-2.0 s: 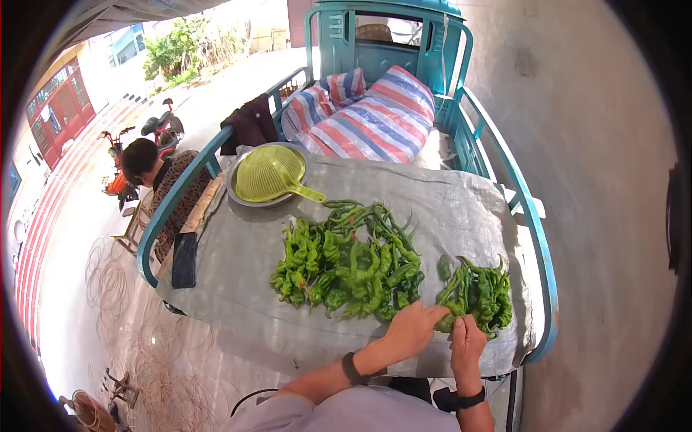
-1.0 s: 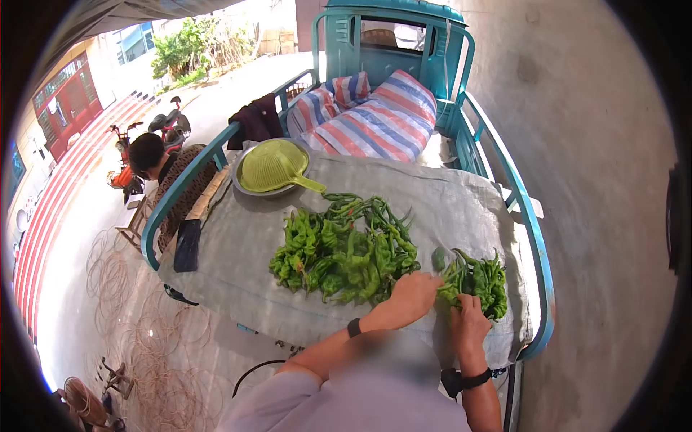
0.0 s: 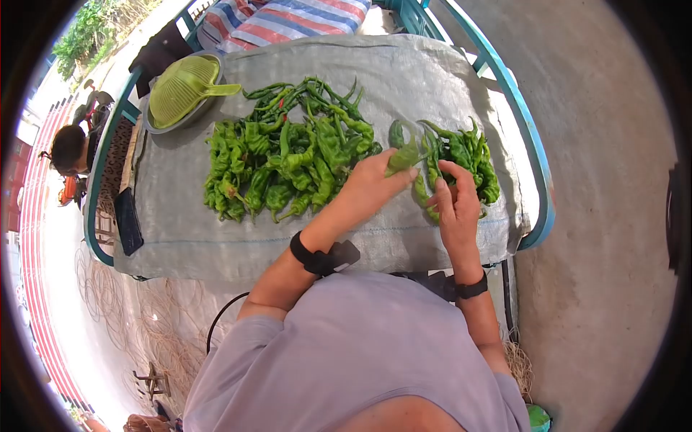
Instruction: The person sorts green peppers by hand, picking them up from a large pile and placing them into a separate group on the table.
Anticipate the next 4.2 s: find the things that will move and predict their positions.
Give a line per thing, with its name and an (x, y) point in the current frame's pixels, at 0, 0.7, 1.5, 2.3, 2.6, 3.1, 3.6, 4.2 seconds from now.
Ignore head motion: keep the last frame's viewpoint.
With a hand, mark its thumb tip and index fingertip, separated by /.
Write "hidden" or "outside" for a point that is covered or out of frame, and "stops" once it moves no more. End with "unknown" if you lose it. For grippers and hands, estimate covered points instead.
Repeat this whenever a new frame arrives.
plump light green pepper: (403, 158) (361, 117) (380, 142) stops
short smooth dark green pepper: (396, 134) (396, 134) (396, 134) (414, 154) (426, 173) (413, 159) stops
slim green pepper: (419, 189) (419, 189) (399, 186) hidden hidden hidden hidden hidden
wrinkled light green pepper: hidden hidden hidden hidden (432, 204) (437, 192) (436, 180) (346, 127)
left hand: (414, 173)/(408, 166) (362, 125)/(360, 112) (386, 184)/(404, 177) (393, 194)/(401, 183) (421, 185)/(428, 160) (387, 193)/(401, 182) (440, 200)/(435, 189) (375, 161)/(354, 143)
right hand: (445, 178)/(438, 169) (408, 193)/(399, 206) (416, 194)/(410, 205) (427, 150)/(427, 147) (445, 168)/(441, 156) (442, 230)/(449, 217) (424, 226)/(425, 219) (436, 219)/(444, 197)

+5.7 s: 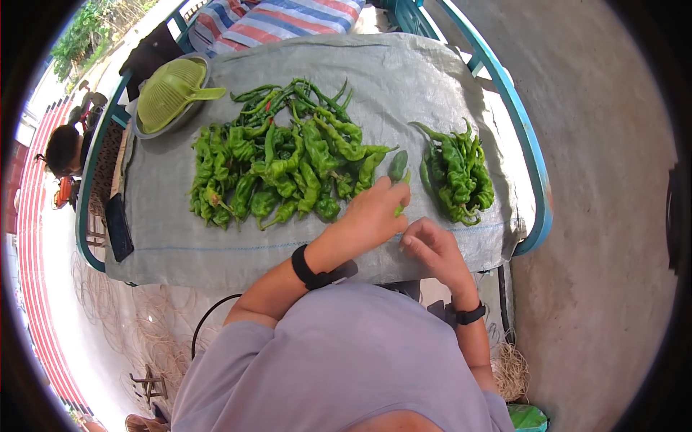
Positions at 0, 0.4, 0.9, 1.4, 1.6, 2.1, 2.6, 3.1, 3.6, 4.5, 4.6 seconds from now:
small light green pepper: (398, 205) (388, 170) (385, 163) hidden hidden hidden hidden hidden hidden hidden hidden
thin dark green pepper: (425, 178) (424, 174) (418, 187) (413, 162) (378, 138) (362, 135) (368, 156) hidden hidden hidden hidden
large long green pepper: hidden hidden hidden (451, 162) (451, 162) (452, 170) (398, 142) (354, 128) (364, 135) (377, 119) (377, 119)
left hand: (403, 217)/(402, 199) (402, 206)/(392, 194) (400, 202)/(409, 186) (415, 184)/(399, 186) (391, 165)/(372, 151) (386, 175)/(375, 149) (422, 189)/(418, 176) (367, 161)/(340, 144) (367, 159)/(347, 144) (419, 171)/(402, 154) (398, 168)/(383, 150)
right hand: (403, 246)/(408, 242) (420, 210)/(421, 185) (420, 210)/(422, 188) (407, 221)/(412, 233) (431, 220)/(436, 216) (458, 211)/(472, 190) (436, 211)/(441, 191) (460, 222)/(468, 200) (464, 215)/(468, 195) (484, 217)/(485, 205) (492, 214)/(496, 202)

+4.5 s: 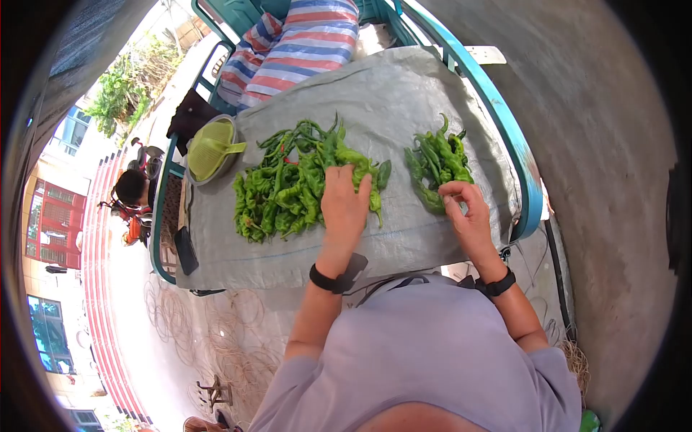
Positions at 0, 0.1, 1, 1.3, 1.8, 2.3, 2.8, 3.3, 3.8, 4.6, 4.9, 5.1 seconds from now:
long twisted light green pepper: hidden hidden hidden hidden hidden (453, 165) (453, 158) (381, 154) (343, 161) (341, 161) (341, 161) hidden
short curved green pepper: hidden hidden hidden hidden hidden (432, 199) (432, 199) (432, 199) (432, 199) (380, 190) stops
left hand: (368, 177)/(354, 167) (362, 178)/(347, 167) (354, 182)/(343, 166) (353, 189)/(341, 172) (355, 197)/(342, 175) (418, 201)/(418, 187) (459, 197)/(452, 176) (386, 189)/(370, 171) (352, 190)/(344, 177) (397, 206)/(393, 184) (411, 205)/(409, 191) (424, 192)/(416, 174)
right hand: (444, 204)/(443, 193) (451, 200)/(449, 187) (425, 181)/(427, 179) (403, 160)/(408, 161) (384, 170)/(390, 168) (464, 202)/(469, 188) (475, 209)/(474, 190) (474, 216)/(473, 200) (453, 216)/(457, 211) (444, 199)/(451, 197) (449, 187)/(447, 188) (444, 186)/(444, 180)

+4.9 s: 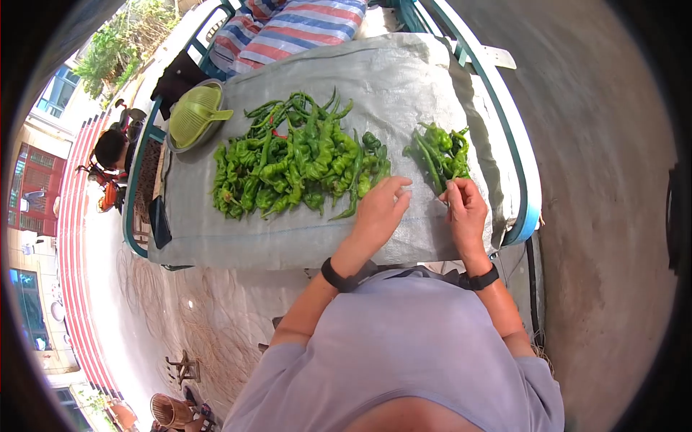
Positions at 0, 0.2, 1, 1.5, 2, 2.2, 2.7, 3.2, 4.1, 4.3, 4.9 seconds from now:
light green pepper with curled tip: (446, 164) (438, 169) (365, 133) stops
straight thin green pepper: (428, 162) (428, 162) (428, 162) (426, 162) (396, 155) (396, 152) hidden hidden hidden hidden hidden
long curved thin green pepper: hidden hidden hidden hidden (419, 157) (419, 154) (397, 168) (389, 172) (389, 172) (389, 172) hidden
left hand: (408, 197)/(407, 182) (424, 186)/(417, 165) (375, 156)/(361, 147) (413, 184)/(408, 175) (410, 181)/(395, 165) (404, 178)/(395, 166) (375, 171)/(376, 160) (351, 176)/(349, 166) (364, 188)/(363, 179) (374, 193)/(373, 186) (391, 200)/(392, 188)
right hand: (449, 184)/(447, 185) (445, 183)/(447, 177) (440, 197)/(439, 185) (432, 191)/(442, 187) (429, 189)/(434, 185) (437, 164)/(445, 157) (419, 154)/(427, 151) (439, 168)/(444, 151) (426, 163)/(433, 154) (422, 167)/(431, 162) (435, 159)/(436, 161)

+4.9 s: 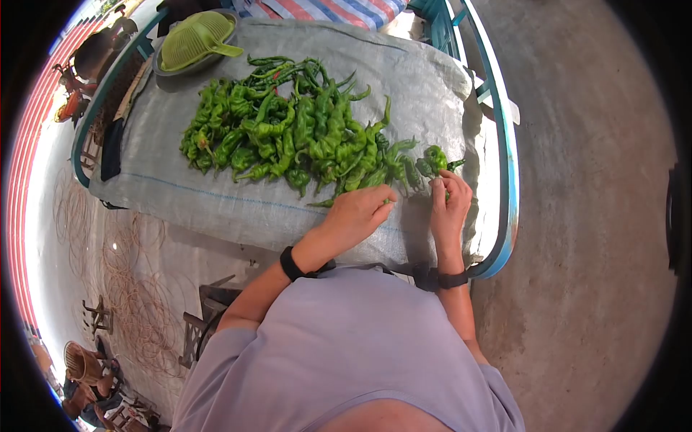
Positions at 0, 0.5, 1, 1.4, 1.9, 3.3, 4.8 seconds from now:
crinkled bright green pepper: (427, 168) (444, 195) (453, 190) (410, 209) (412, 204) hidden hidden
stubby bright green pepper: (435, 156) (435, 156) (435, 156) (435, 156) (435, 156) (436, 160) (411, 148)
wrinkled dark green pepper: hidden (457, 170) (457, 170) (457, 170) (457, 170) (457, 170) (435, 170)
left hand: (388, 208)/(392, 196) (398, 208)/(401, 196) (398, 211)/(408, 192) (400, 222)/(425, 205) (401, 207)/(414, 194) (401, 225)/(422, 214) (401, 225)/(420, 216)
right hand: (437, 182)/(436, 184) (444, 208)/(452, 197) (454, 204)/(462, 196) (433, 212)/(430, 207) (440, 220)/(439, 229) (438, 179)/(447, 180) (435, 193)/(442, 184)

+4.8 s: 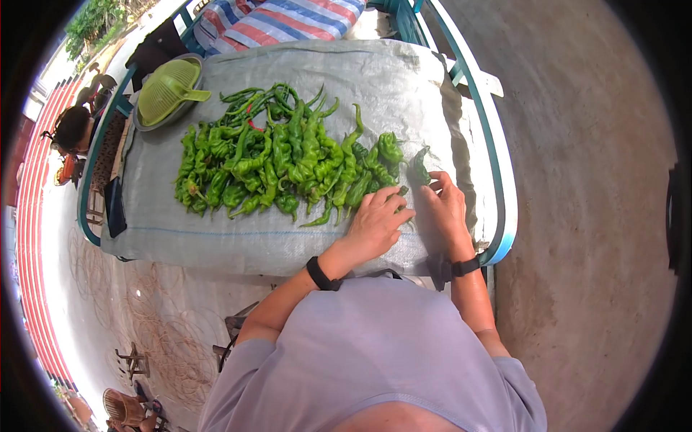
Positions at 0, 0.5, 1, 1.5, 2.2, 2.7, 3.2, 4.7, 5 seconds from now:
wrinkled dark green pepper: (419, 166) (409, 174) (409, 174) (409, 174) (411, 178) (410, 176) (410, 176) hidden hidden
curved dark green pepper: hidden (406, 210) (436, 185) (433, 178) (430, 176) (430, 176) (430, 176) hidden hidden
broad wrinkled green pepper: hidden (387, 197) (387, 197) (387, 197) (387, 197) (388, 198) (421, 189) (402, 195) (402, 195)
left hand: (395, 228)/(412, 216) (323, 187)/(324, 171) (288, 173)/(266, 154) (276, 175)/(264, 158) (272, 179)/(264, 163) (272, 180)/(265, 162) (273, 182)/(265, 164) stops
right hand: (424, 189)/(430, 178) (414, 226)/(422, 223) (439, 210)/(445, 209) (428, 199)/(435, 193) (410, 207)/(417, 201) (393, 220)/(401, 221) (424, 212)/(428, 212) (408, 168)/(409, 146) (399, 162)/(403, 142)

